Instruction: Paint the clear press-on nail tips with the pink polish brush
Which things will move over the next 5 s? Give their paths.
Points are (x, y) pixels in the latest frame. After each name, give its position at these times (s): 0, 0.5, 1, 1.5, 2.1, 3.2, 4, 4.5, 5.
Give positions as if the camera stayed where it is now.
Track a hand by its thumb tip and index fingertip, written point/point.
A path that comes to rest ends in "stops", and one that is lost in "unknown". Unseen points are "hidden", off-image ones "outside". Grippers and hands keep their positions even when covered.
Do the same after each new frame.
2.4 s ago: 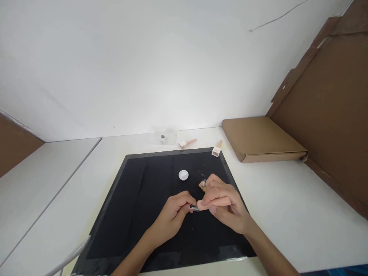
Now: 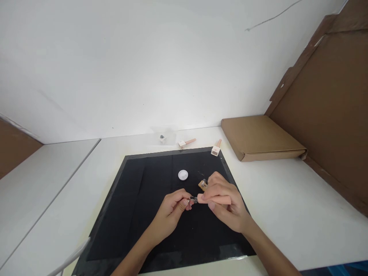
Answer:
clear nail tip on small stand: (190, 201) (194, 207) (194, 210) (194, 212) (195, 212) (190, 196) stops
left hand: (190, 196)/(194, 207) (190, 200)/(194, 212) (188, 202)/(195, 212) (188, 203)/(196, 213) (189, 204)/(198, 212) (185, 196)/(191, 197) (188, 197)/(188, 199) (187, 197)/(188, 203) (188, 198)/(187, 205)
right hand: (207, 199)/(202, 205) (206, 200)/(205, 213) (207, 201)/(204, 211) (207, 196)/(206, 213) (205, 200)/(204, 214) (208, 194)/(200, 203) (205, 194)/(198, 201) (207, 194)/(204, 207) (205, 197)/(199, 202)

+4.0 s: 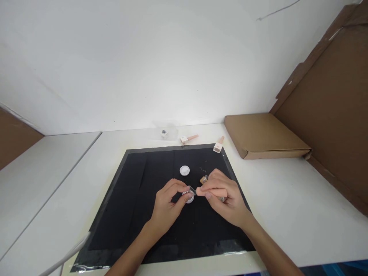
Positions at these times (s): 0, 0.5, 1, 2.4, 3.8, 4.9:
pink polish brush: (210, 192) (216, 193) (210, 194) (218, 193) (213, 196) (209, 193)
right hand: (207, 189)/(201, 195) (210, 189)/(206, 202) (208, 192)/(202, 196) (212, 189)/(207, 200) (209, 193)/(202, 200) (205, 188)/(200, 199)

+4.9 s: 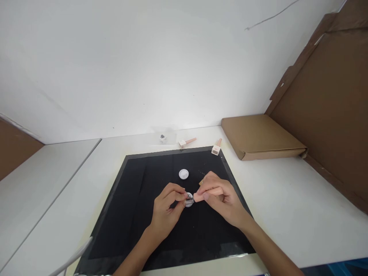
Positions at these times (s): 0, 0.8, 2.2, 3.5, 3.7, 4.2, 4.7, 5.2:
pink polish brush: (206, 194) (213, 195) (224, 171) (207, 184) (203, 195) (205, 188) (208, 189) (208, 185)
clear nail tip on small stand: (189, 200) (189, 198) (182, 189) (188, 199) (188, 199) (188, 199) (188, 200) (184, 192)
left hand: (187, 196)/(187, 203) (188, 195)/(187, 201) (185, 188)/(184, 185) (192, 199)/(187, 204) (191, 199)/(187, 204) (191, 199)/(187, 205) (191, 199)/(187, 208) (186, 193)/(183, 196)
right hand: (202, 190)/(198, 200) (206, 189)/(205, 204) (225, 169)/(222, 174) (201, 185)/(200, 193) (197, 194)/(200, 204) (199, 187)/(200, 196) (200, 188)/(201, 199) (203, 185)/(199, 189)

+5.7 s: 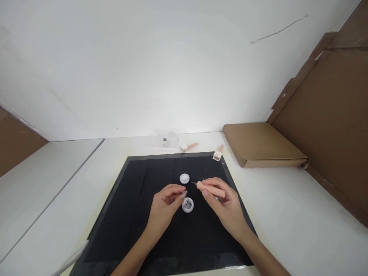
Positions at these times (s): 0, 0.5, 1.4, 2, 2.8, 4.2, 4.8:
pink polish brush: (209, 189) (205, 196) (206, 202) (210, 203) (215, 199) (212, 195) (210, 195)
clear nail tip on small stand: (183, 194) (191, 202) (192, 203) (194, 206) (191, 210) (189, 204) (189, 205)
left hand: (186, 195)/(187, 189) (190, 201)/(194, 203) (190, 202)/(195, 205) (193, 206)/(197, 209) (192, 208)/(196, 210) (190, 206)/(193, 209) (190, 210)/(192, 212)
right hand: (203, 190)/(200, 186) (198, 197)/(202, 207) (200, 203)/(201, 212) (204, 205)/(204, 215) (208, 201)/(207, 208) (205, 196)/(206, 201) (204, 196)/(204, 203)

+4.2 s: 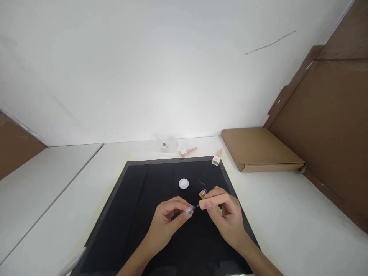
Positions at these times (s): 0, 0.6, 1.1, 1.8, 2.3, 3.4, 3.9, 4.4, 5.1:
pink polish brush: (212, 202) (210, 201) (210, 202) (210, 206) (214, 200) (209, 211) (215, 208) (209, 207) (212, 200)
right hand: (206, 202)/(206, 207) (204, 203)/(204, 209) (203, 203)/(203, 209) (200, 211)/(203, 213) (212, 204)/(207, 204) (206, 213)/(197, 216) (211, 207)/(203, 217) (202, 207)/(199, 215) (206, 198)/(208, 212)

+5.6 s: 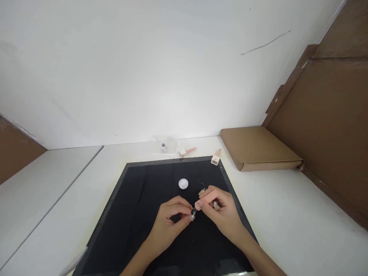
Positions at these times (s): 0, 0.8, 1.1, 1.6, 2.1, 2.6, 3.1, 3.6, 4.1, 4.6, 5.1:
pink polish brush: (206, 199) (208, 195) (207, 206) (210, 196) (204, 209) (208, 203) (203, 205) (209, 195) (203, 205) (208, 194) (202, 205)
right hand: (198, 200)/(202, 211) (202, 195)/(204, 206) (200, 204)/(206, 219) (204, 195)/(206, 205) (197, 208)/(204, 220) (201, 204)/(201, 211) (195, 206)/(196, 213) (203, 194)/(205, 207) (195, 207)/(199, 217) (203, 193)/(204, 203) (194, 205)/(202, 218)

